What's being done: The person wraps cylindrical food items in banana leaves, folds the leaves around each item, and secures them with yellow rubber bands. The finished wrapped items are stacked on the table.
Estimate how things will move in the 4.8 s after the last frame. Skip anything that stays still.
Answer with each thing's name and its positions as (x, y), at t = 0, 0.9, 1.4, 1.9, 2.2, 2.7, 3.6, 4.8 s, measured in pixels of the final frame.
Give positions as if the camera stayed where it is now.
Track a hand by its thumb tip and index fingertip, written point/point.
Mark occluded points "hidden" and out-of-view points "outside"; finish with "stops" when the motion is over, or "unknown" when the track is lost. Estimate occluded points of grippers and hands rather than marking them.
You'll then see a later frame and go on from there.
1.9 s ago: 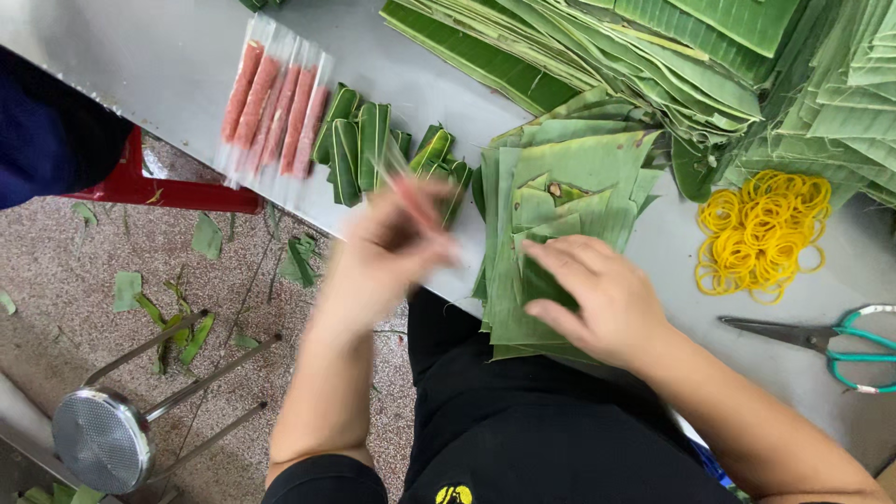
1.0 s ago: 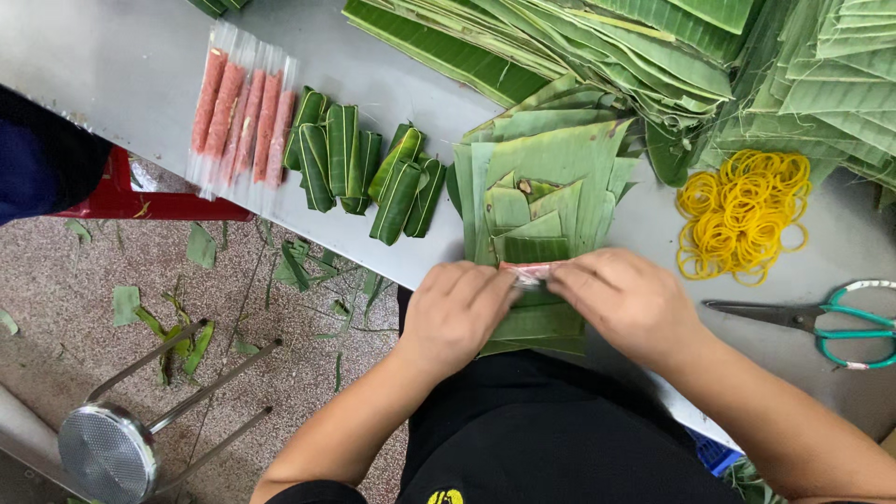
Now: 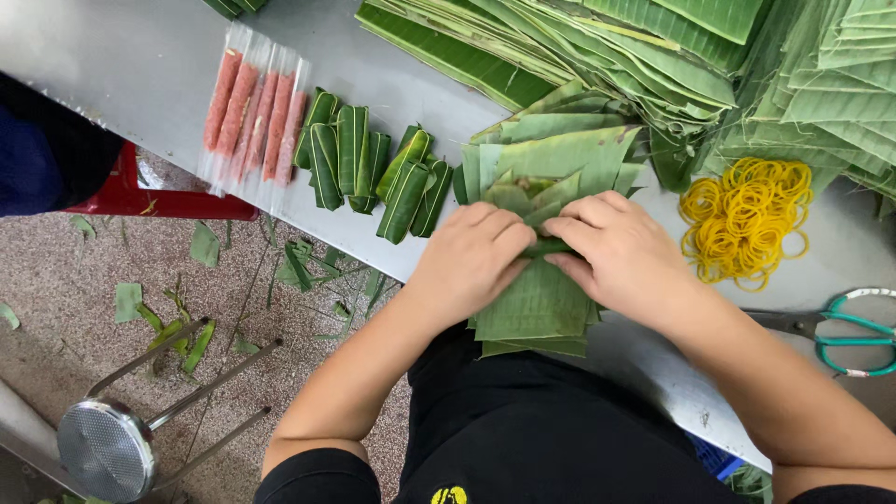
small banana leaf pieces: (539, 217) (514, 261) hidden hidden hidden hidden hidden hidden
banana leaf wrapper: (549, 165) (540, 204) (542, 205) (540, 198) (537, 194) (524, 183) (508, 262) (534, 337)
left hand: (525, 264)/(524, 241) (505, 332)/(517, 299) (520, 250)/(516, 235) (526, 255)/(522, 234) (524, 260)/(528, 230) (513, 211)/(514, 162) (521, 283)/(516, 218) (541, 337)/(572, 300)
right hand: (552, 259)/(549, 228) (542, 313)/(535, 271) (548, 294)/(547, 261) (545, 262)/(547, 234) (543, 253)/(539, 216) (534, 209)/(535, 167) (528, 325)/(506, 274) (534, 355)/(526, 311)

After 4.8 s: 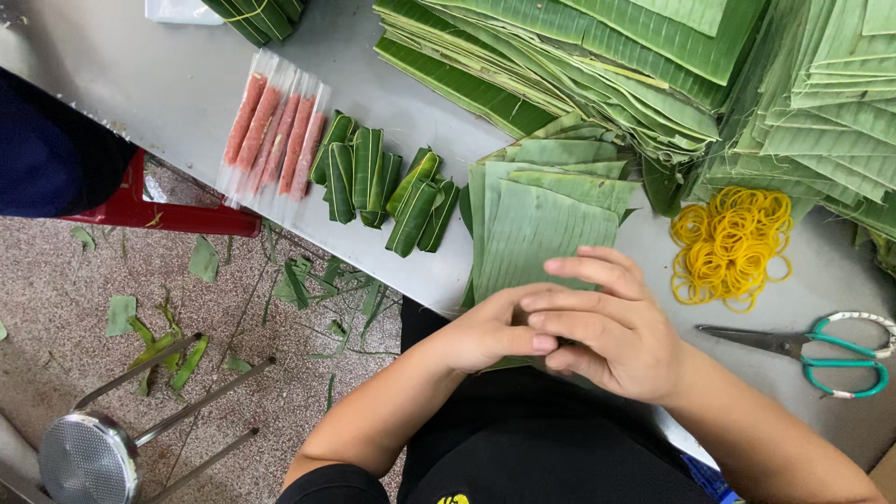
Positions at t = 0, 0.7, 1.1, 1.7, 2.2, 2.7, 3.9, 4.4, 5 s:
banana leaf wrapper: (546, 336) (587, 325) (563, 306) (543, 304) (527, 277) (492, 288) (465, 277) (393, 143) (393, 143)
yellow rubber band: hidden hidden (702, 216) (581, 300) (521, 282) (518, 291) hidden hidden hidden
dark green banana leaf: hidden hidden hidden hidden (668, 38) (668, 38) (668, 38) (645, 0) (588, 52)
left hand: (549, 341)/(576, 309) (568, 368)/(585, 270) (572, 357)/(549, 245) (517, 356)/(567, 248) (517, 335)/(520, 230) (527, 318)/(449, 243) (473, 336)/(462, 222) (423, 235)/(417, 178) (463, 231)/(472, 200)
right hand: (543, 358)/(536, 314) (596, 283)/(577, 273) (700, 220)/(706, 213) (604, 281)/(588, 275) (546, 341)/(537, 328) (613, 275)/(553, 252) (578, 276)/(552, 270) (616, 16)/(613, 1) (647, 24)/(641, 39)

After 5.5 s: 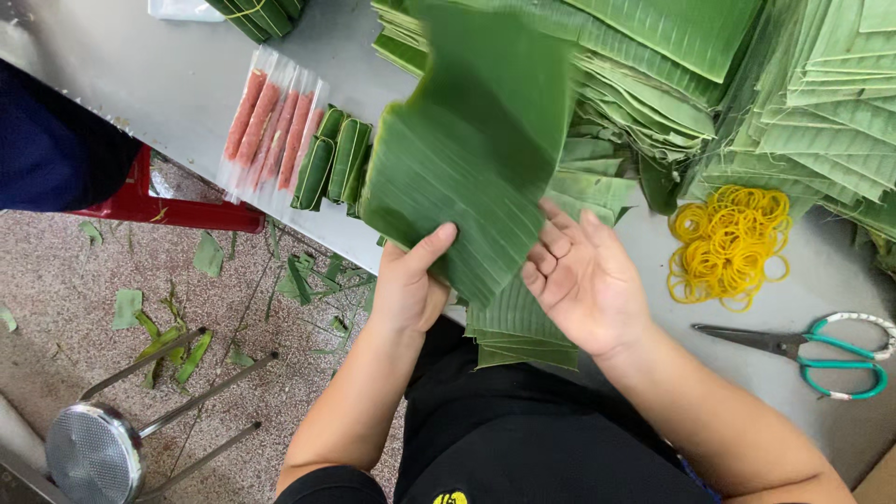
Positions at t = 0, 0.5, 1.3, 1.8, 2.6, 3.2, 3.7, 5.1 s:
dark green banana leaf: (473, 154) (472, 194) (470, 197) (482, 231) (818, 163) (628, 200) (438, 280) (387, 205)
pale green banana leaf: (686, 28) (686, 28) (686, 28) (686, 28) (686, 28) (686, 28) (686, 28) (552, 126)
left hand: (444, 228)/(441, 195) (422, 292)/(426, 255) (409, 275)/(423, 256) (423, 270)/(432, 241) (550, 293)/(506, 204) (524, 318)/(495, 242) (406, 237)/(421, 231) (393, 224)/(458, 197)
right hand: (588, 212)/(552, 202) (524, 235)/(500, 236) (467, 333)/(464, 301) (542, 273)/(517, 276) (755, 256)/(714, 292) (584, 296)/(560, 288) (537, 318)/(537, 324) (608, 181)/(607, 157)

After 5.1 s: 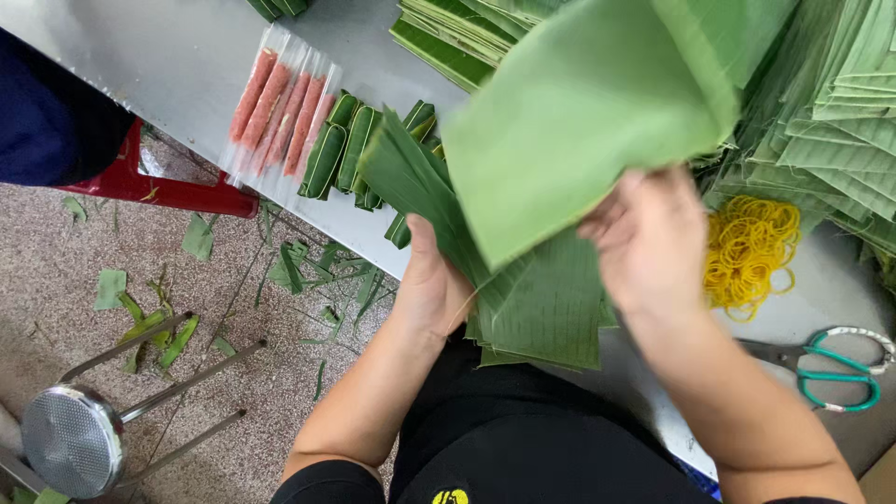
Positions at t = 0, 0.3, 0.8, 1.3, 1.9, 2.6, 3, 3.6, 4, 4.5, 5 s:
dark green banana leaf: (417, 189) (401, 172) (246, 192) (375, 185) (484, 233) (382, 181) (364, 206) (332, 250) (323, 188) (544, 178) (535, 156)
pale green banana leaf: (588, 119) (568, 172) (663, 121) (570, 197) (559, 256) (552, 215) (520, 230) (468, 256) (320, 134) (559, 227) (555, 194)
left hand: (414, 210)/(478, 187) (478, 227)/(489, 203) (333, 191)/(353, 176) (454, 230)/(448, 203) (503, 254)/(489, 221) (468, 228)/(464, 210) (485, 227)/(477, 201) (391, 217)/(416, 200) (360, 197)/(384, 178) (558, 217)/(593, 212) (550, 189)/(584, 192)
right hand: (636, 179)/(636, 154) (613, 229)/(599, 205) (710, 140)/(681, 124) (584, 275)/(579, 266) (726, 313)/(690, 291) (665, 265)/(652, 286) unknown

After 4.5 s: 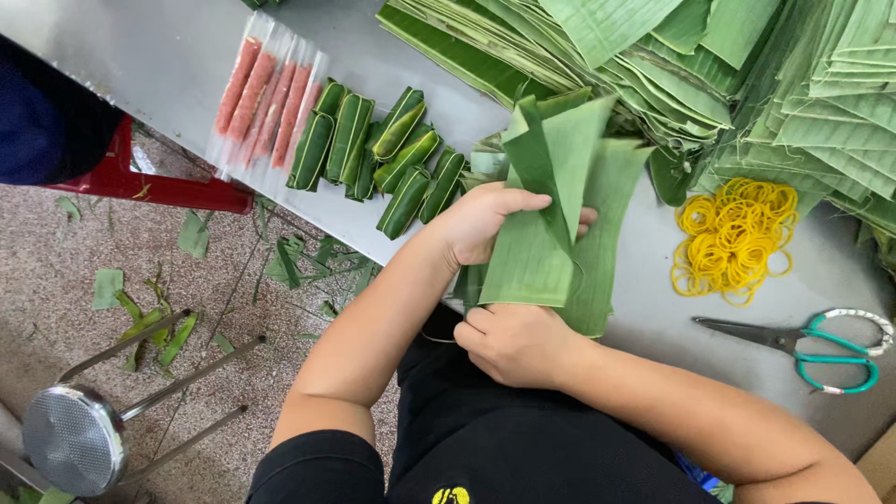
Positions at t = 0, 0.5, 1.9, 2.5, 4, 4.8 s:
pink sausage in plastic sleeve: (251, 97) (251, 97) (251, 97) (251, 97) (453, 209) (572, 271)
dark green banana leaf: (535, 161) (525, 139) (579, 341) (589, 202) (556, 210) (574, 222)
pale green banana leaf: (549, 210) (545, 176) (527, 217) (527, 231) (570, 178) (570, 178)
left hand: (549, 200)/(585, 195) (540, 172)/(576, 175) (568, 310)/(570, 300) (532, 354)/(546, 305) (453, 236)/(447, 217) (546, 303)/(547, 271)
right hand: (475, 348)/(476, 338) (595, 398)/(601, 393) (562, 305)/(581, 269) (625, 238)/(621, 214) (536, 290)/(531, 249) (579, 306)/(584, 282)

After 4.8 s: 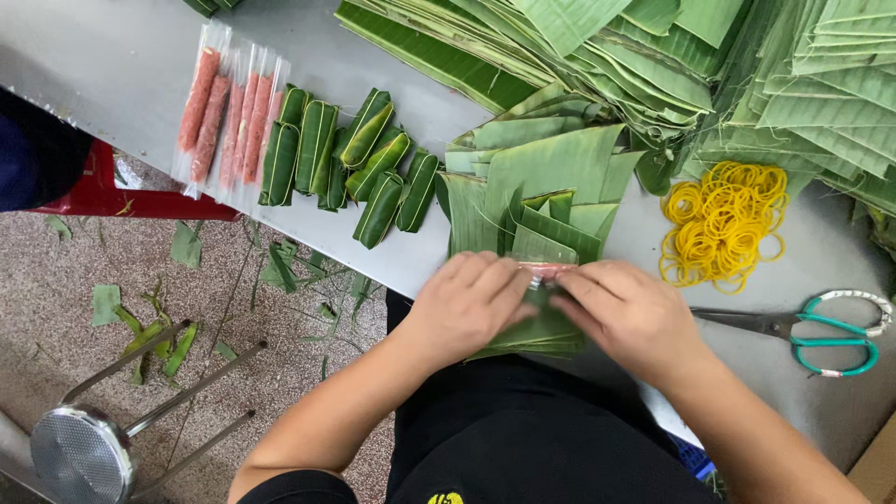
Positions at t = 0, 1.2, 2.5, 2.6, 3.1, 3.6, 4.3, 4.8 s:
pink sausage in plastic sleeve: (543, 270) hidden hidden hidden hidden (491, 258) hidden hidden
dark green banana leaf: (549, 217) (533, 233) hidden hidden hidden hidden hidden hidden
pale green banana leaf: (553, 175) (555, 195) (543, 195) (545, 193) (530, 182) (533, 280) (515, 282) (518, 289)
left hand: (526, 301)/(524, 269) (517, 340)/(532, 317) (520, 257)/(520, 235) (516, 253)/(522, 232) (519, 223)/(518, 174) (538, 309)/(536, 257) (519, 322)/(516, 212) (517, 322)/(526, 245)
right hand: (561, 302)/(563, 277) (553, 272)/(548, 244) (540, 267)/(545, 240) (540, 265)/(539, 236) (540, 221)/(535, 182) (554, 266)/(538, 206) (520, 332)/(523, 253) (516, 339)/(514, 274)

